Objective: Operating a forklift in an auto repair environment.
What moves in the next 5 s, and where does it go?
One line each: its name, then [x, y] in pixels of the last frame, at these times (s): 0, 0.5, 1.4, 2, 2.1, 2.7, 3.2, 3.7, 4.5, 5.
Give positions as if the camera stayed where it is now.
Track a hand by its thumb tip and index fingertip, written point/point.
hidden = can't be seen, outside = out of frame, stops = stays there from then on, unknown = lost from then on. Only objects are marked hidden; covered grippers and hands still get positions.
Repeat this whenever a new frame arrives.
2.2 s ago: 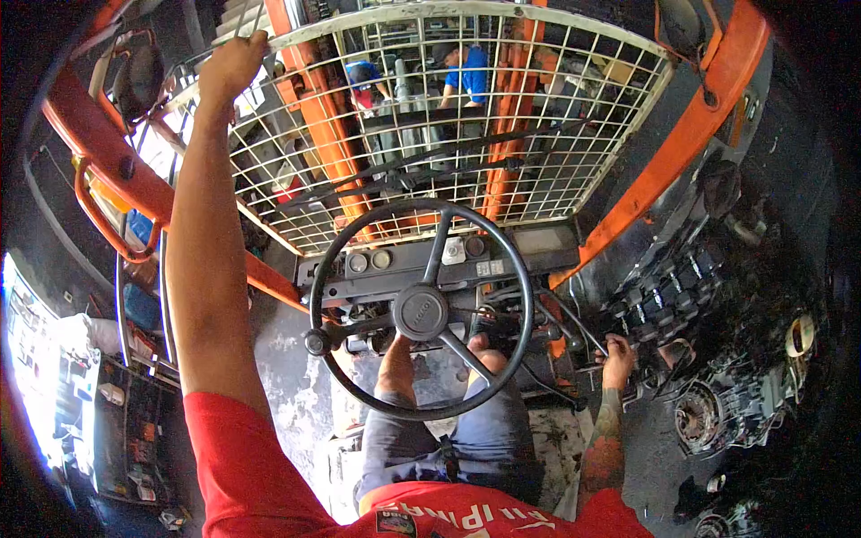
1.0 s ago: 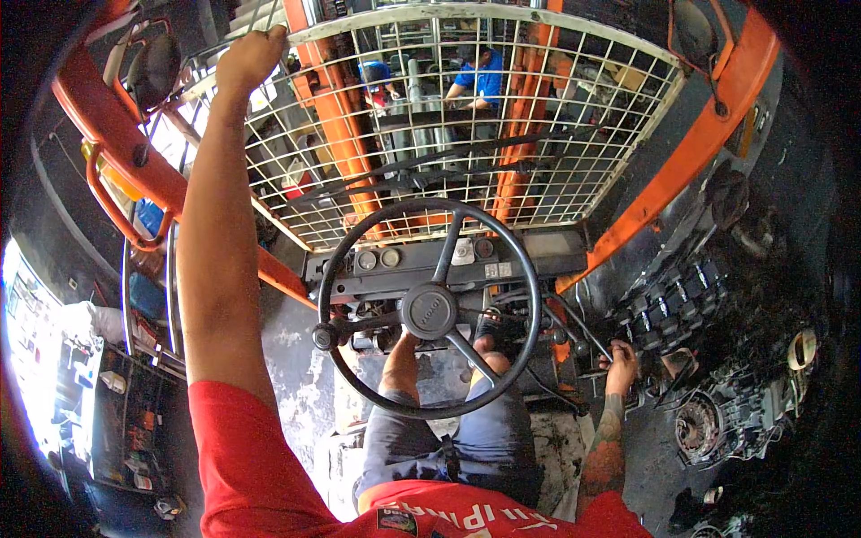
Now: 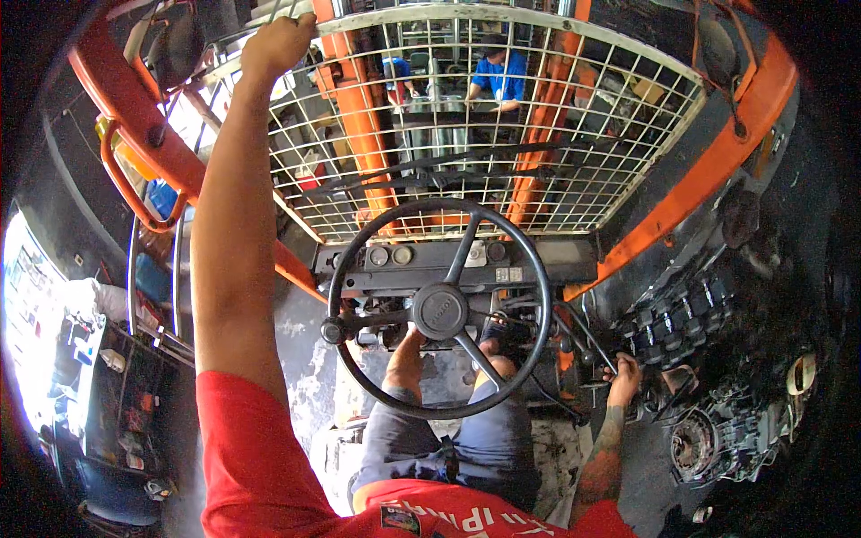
short black lift lever: [568, 334] [568, 334] [568, 334] [568, 334] [568, 334] [568, 334] [568, 334] [569, 330] [565, 353] [565, 354]
right hand: [622, 359]/[618, 356] [622, 359]/[619, 356] [623, 359]/[618, 356] [623, 360]/[618, 357] [623, 360]/[618, 356] [622, 360]/[618, 357] [617, 364]/[613, 359] [574, 336]/[583, 336] [562, 367]/[564, 369] [559, 368]/[566, 383]

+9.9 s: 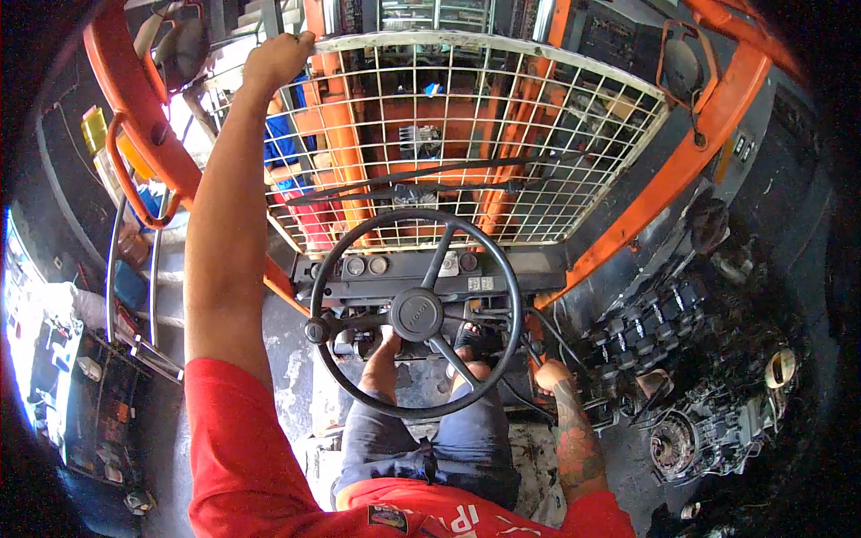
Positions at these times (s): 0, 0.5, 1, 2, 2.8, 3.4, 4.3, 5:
left hand: [306, 42]/[299, 48] [310, 41]/[297, 48] [308, 43]/[301, 50] [303, 43]/[291, 55] [303, 43]/[287, 62] [308, 44]/[300, 58] stops
right hand: [538, 376]/[538, 383] [539, 376]/[538, 384] [539, 377]/[538, 384] [524, 376]/[541, 356] [540, 365]/[543, 346] [539, 375]/[543, 332] [526, 374]/[524, 378] [532, 371]/[528, 359]

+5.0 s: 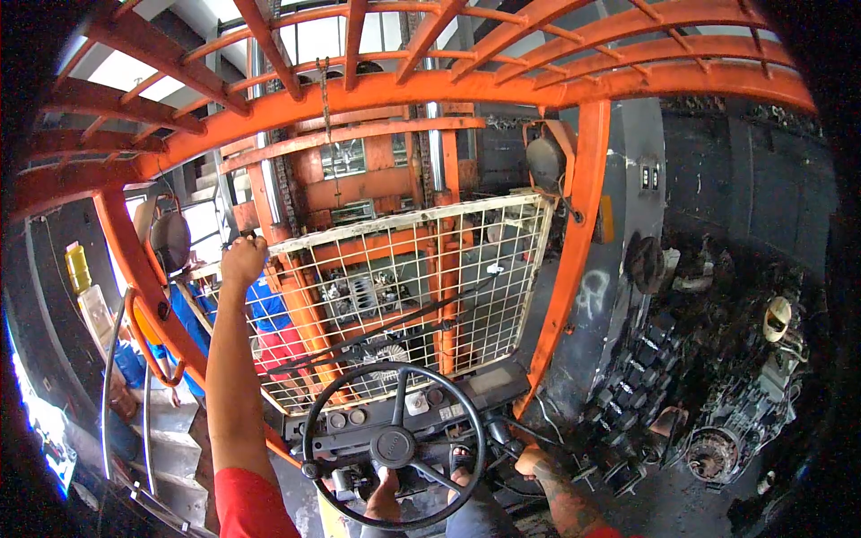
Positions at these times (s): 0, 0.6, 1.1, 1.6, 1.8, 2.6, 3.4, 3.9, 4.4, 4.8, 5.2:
short black lift lever: [511, 452] [508, 450] [511, 451] [509, 450] [510, 451] [510, 450] [510, 450] [507, 446] [498, 429] stops
left hand: [258, 248]/[255, 252] [255, 248]/[252, 256] [258, 248]/[256, 254] [256, 248]/[254, 257] [257, 250]/[255, 255] [256, 244]/[251, 260] [258, 249]/[255, 253] [258, 247]/[254, 256] [190, 245]/[192, 230] [248, 344]/[260, 322] [305, 467]/[301, 450]
right hand: [522, 467]/[516, 459] [521, 462]/[510, 444] [521, 461]/[510, 444] [521, 460]/[511, 445] [521, 460]/[513, 445] [521, 459]/[514, 447] [518, 460]/[513, 451] [512, 449]/[512, 444] [552, 438]/[542, 444] [553, 501]/[557, 499] [501, 426]/[507, 415]

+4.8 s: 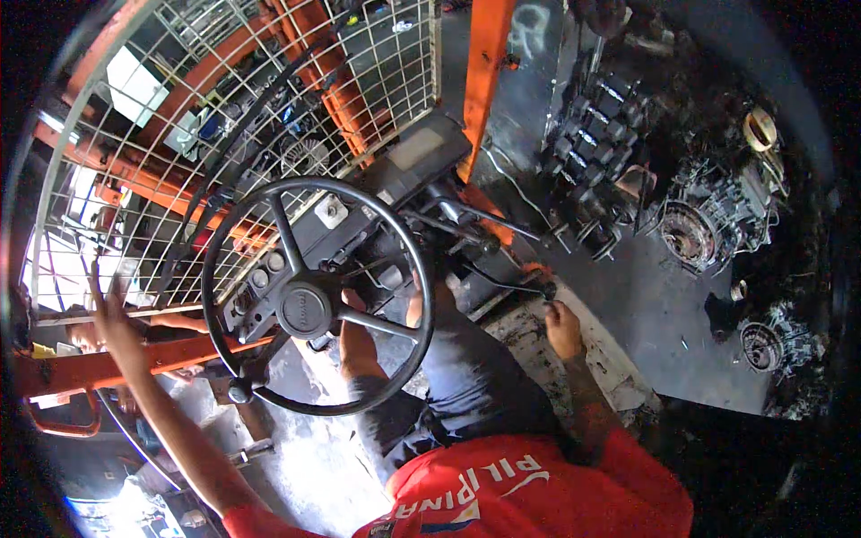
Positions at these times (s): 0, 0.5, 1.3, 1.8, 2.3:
black steering wheel: [309, 304] [303, 312] [301, 312] [298, 316] [293, 321]
bent black gear lever: [509, 284] [488, 278] [495, 284] [480, 283] [489, 286]
left hand: [107, 306]/[97, 273] [241, 390]/[226, 371] [192, 250]/[195, 251] [428, 343]/[410, 351] [318, 429]/[307, 409]
right hand: [541, 305]/[544, 300] [448, 210]/[451, 192] [521, 289]/[529, 283] [508, 283]/[511, 274] [511, 288]/[514, 278]

